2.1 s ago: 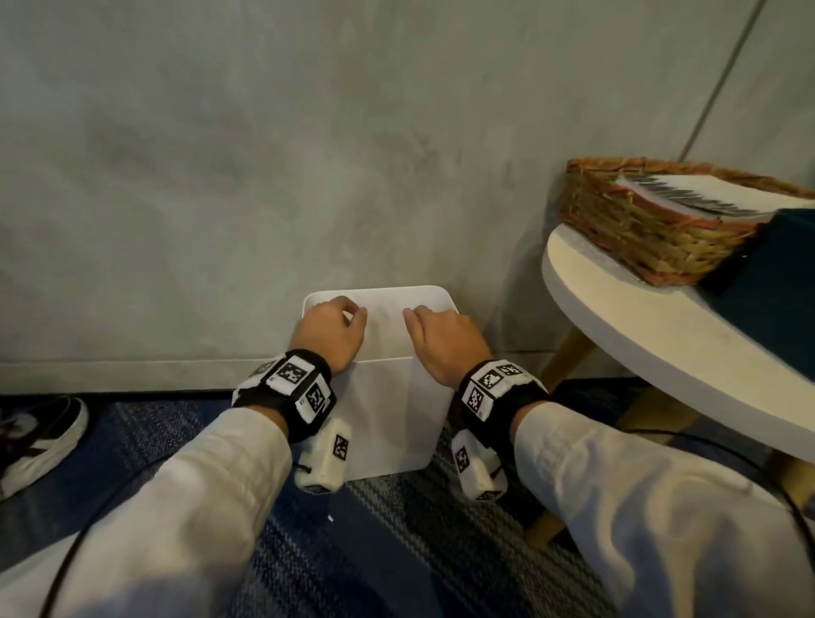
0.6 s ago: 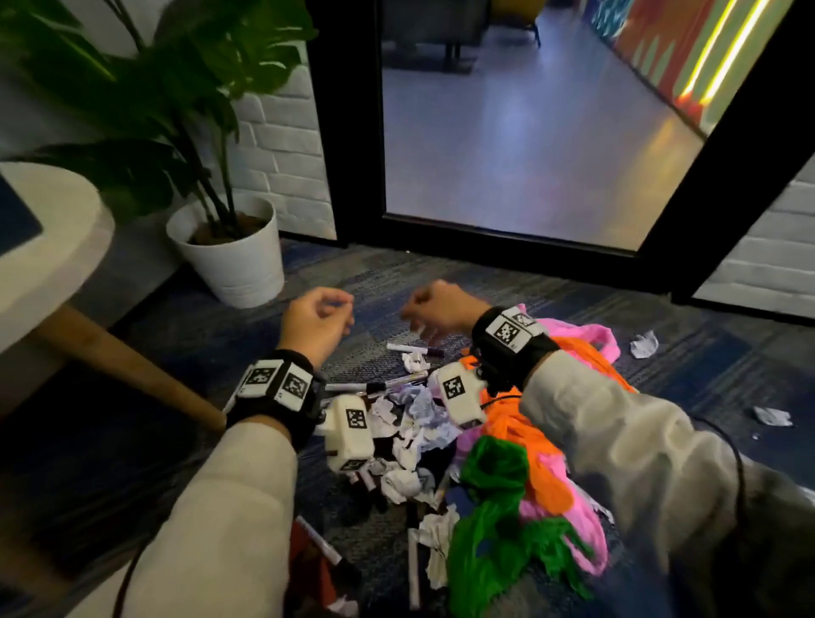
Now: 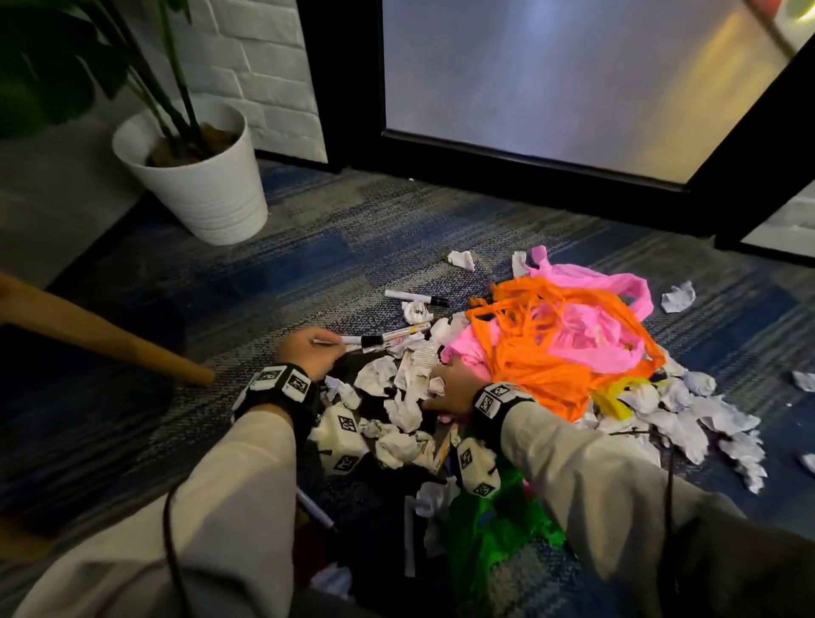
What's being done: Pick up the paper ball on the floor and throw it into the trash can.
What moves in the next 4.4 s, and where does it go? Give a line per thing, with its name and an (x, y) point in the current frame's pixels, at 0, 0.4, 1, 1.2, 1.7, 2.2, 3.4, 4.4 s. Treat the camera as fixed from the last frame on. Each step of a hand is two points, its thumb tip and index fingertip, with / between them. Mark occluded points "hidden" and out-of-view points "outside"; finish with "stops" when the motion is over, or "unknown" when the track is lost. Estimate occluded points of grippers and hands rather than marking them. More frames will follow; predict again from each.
crumpled white paper wad: (376, 376) (382, 378) (284, 397) (285, 419) (287, 387) (291, 389) (303, 361) hidden
crumpled white paper wad: (420, 377) (428, 383) (437, 341) (425, 349) (433, 332) (381, 405) (407, 340) hidden
left hand: (345, 350)/(342, 347) (378, 386)/(370, 370) (278, 394)/(291, 383) (290, 386)/(298, 396) (317, 366)/(315, 397) (324, 375)/(320, 390) (323, 359)/(316, 365) unknown
right hand: (420, 407)/(436, 382) (419, 406)/(432, 379) (452, 347)/(449, 332) (428, 358)/(425, 337) (440, 337)/(439, 336) (377, 429)/(389, 393) (413, 349)/(410, 331) unknown

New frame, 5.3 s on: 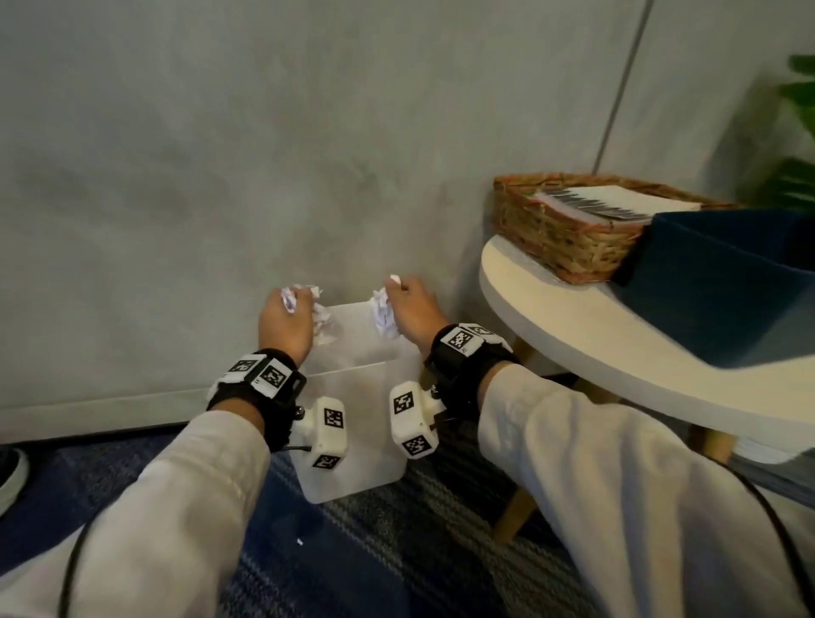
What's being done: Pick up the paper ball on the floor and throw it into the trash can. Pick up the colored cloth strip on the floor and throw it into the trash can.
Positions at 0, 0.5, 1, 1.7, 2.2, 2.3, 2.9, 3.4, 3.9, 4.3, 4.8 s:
left hand: (308, 290)/(311, 304) (322, 292)/(321, 289) (643, 205)/(621, 193) outside outside outside outside outside outside outside outside
right hand: (391, 279)/(391, 292) (384, 307)/(377, 301) outside outside outside outside unknown

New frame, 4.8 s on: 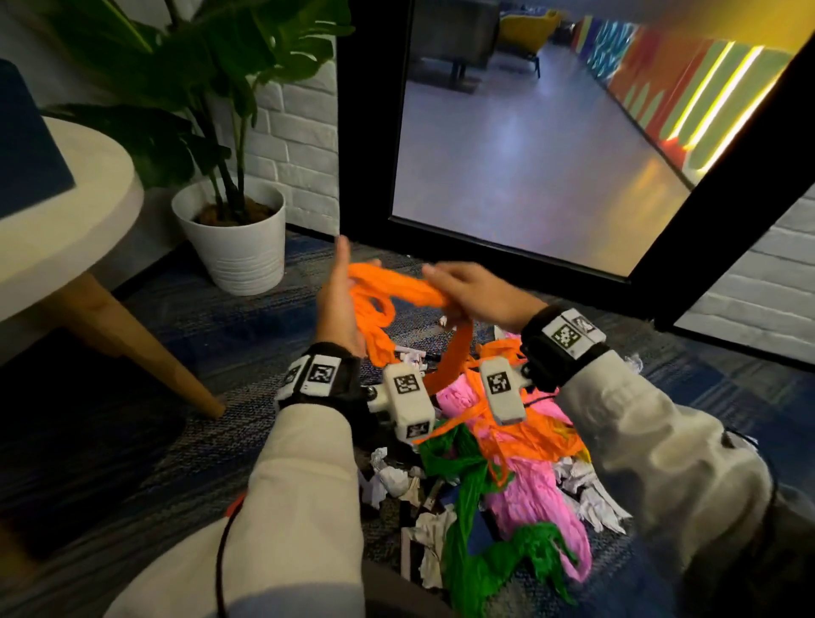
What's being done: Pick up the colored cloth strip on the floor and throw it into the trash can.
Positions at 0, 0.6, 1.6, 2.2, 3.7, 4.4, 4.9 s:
orange cloth strip: (427, 325) (464, 365) (479, 372) (401, 325) (388, 328) (412, 317) (400, 329)
left hand: (349, 240)/(383, 265) (433, 302)/(430, 311) (460, 310)/(447, 298) (281, 249)/(309, 264) (338, 223)/(329, 239) (393, 259)/(405, 272) (370, 259)/(361, 279)
right hand: (423, 268)/(433, 295) (441, 287)/(444, 290) (466, 293)/(462, 284) (479, 360)/(495, 383) (479, 342)/(510, 367) (437, 271)/(441, 302) (482, 328)/(473, 323)

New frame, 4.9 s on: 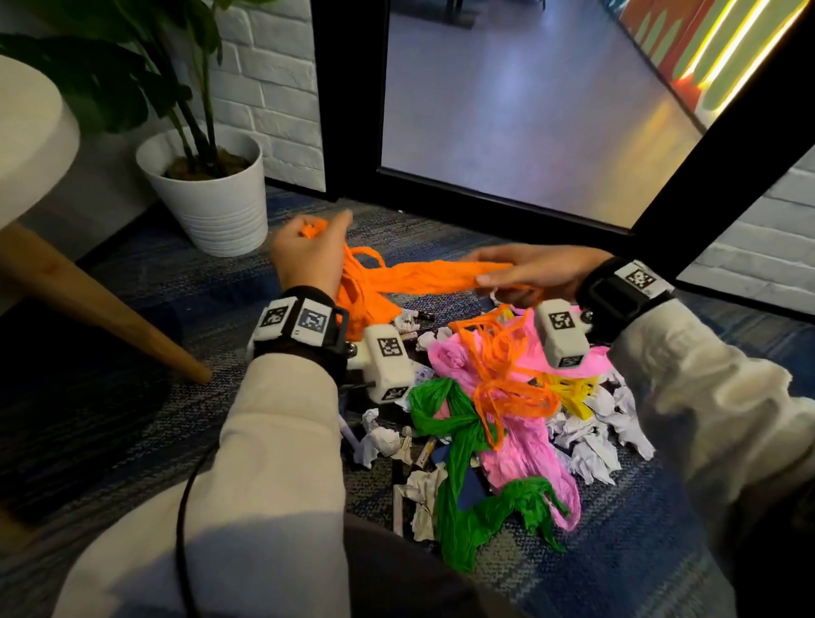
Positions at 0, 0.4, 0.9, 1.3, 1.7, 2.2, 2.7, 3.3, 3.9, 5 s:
orange cloth strip: (376, 287) (422, 283) (391, 300) (375, 307) (368, 301) (391, 292) (394, 264) (402, 297) (361, 253) (391, 265)
left hand: (346, 210)/(336, 233) (449, 229)/(436, 227) (395, 230)/(386, 271) (363, 252)/(349, 248) (359, 245)/(351, 241) (425, 219)/(411, 208) (391, 181)/(386, 209) (422, 219)/(412, 217) (323, 146)/(361, 181) (404, 200)/(392, 212)
right hand: (470, 284)/(461, 279) (444, 202)/(439, 206) (508, 322)/(515, 334) (511, 366)/(517, 369) (652, 71)/(641, 78) (490, 274)/(479, 273) (476, 217)/(468, 216) (475, 229)/(461, 221) (394, 261)/(383, 267) (445, 173)/(453, 209)

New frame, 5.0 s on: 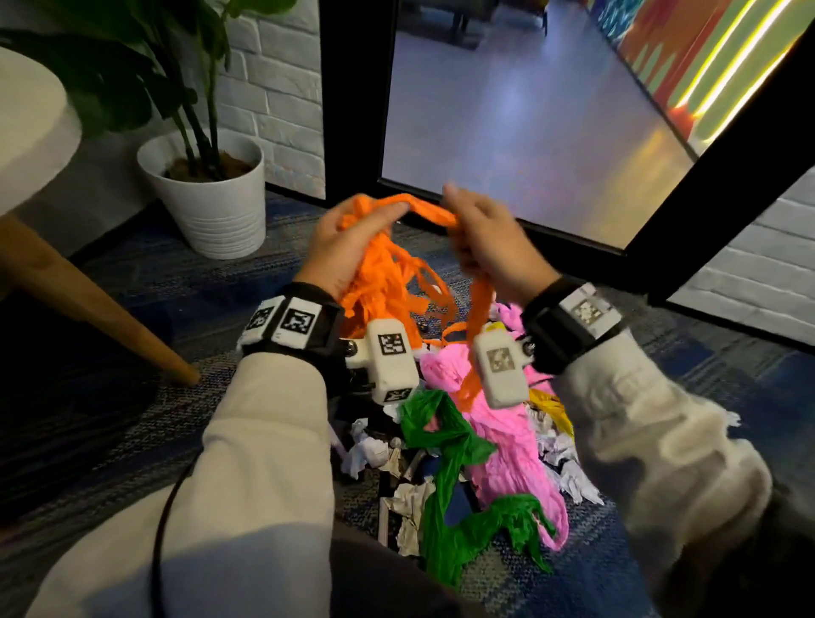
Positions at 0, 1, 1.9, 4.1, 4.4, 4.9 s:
orange cloth strip: (388, 274) (412, 326) (368, 292) hidden hidden hidden
left hand: (404, 210)/(392, 222) (461, 297)/(444, 291) (377, 225)/(362, 218) unknown
right hand: (446, 185)/(452, 221) (472, 233)/(464, 296) (459, 384)/(482, 391) unknown

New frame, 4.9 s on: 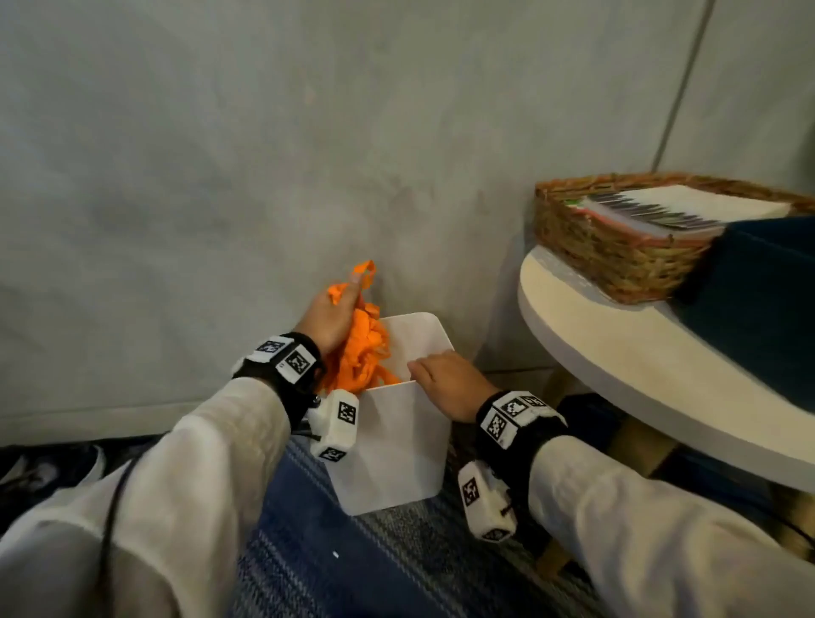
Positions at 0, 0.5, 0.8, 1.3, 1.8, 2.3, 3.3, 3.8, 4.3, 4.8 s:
orange cloth strip: (357, 342) (312, 382) (312, 382) hidden hidden hidden hidden hidden hidden hidden
left hand: (363, 272)/(364, 314) (371, 336)/(368, 335) (367, 313)/(363, 282) outside unknown
right hand: (415, 366)/(421, 383) (417, 355)/(418, 374) (411, 344)/(412, 369) outside unknown

